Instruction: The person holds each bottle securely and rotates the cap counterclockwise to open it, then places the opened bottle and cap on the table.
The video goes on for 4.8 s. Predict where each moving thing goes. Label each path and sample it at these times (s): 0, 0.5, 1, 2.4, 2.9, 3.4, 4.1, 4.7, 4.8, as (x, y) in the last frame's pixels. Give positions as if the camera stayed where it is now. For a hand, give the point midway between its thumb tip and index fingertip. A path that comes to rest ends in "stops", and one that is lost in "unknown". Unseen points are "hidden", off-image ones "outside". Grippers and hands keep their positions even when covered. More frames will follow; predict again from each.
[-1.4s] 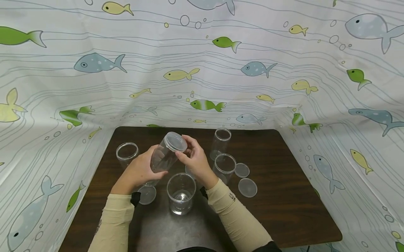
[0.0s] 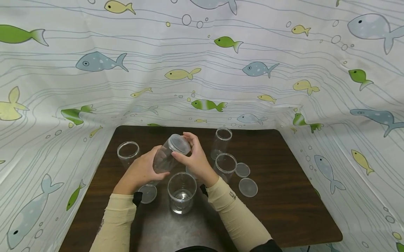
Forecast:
translucent round screw lid: (179, 143) (177, 141) (178, 142) (180, 144) (179, 143) (178, 141) (181, 144) (196, 136) (199, 136)
right hand: (173, 143) (177, 142) (178, 144) (174, 142) (177, 140) (179, 142) (173, 140) (190, 132) (193, 131)

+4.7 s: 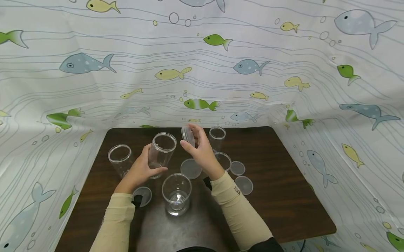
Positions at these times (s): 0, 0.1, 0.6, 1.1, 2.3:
clear plastic jar: (160, 155) (158, 156) (158, 160) (160, 163) (161, 162)
translucent round screw lid: (188, 137) (191, 136) (211, 133) (233, 131) hidden
left hand: (156, 157) (156, 159) (156, 164) (157, 167) unknown
right hand: (181, 132) (185, 132) (205, 128) (232, 127) unknown

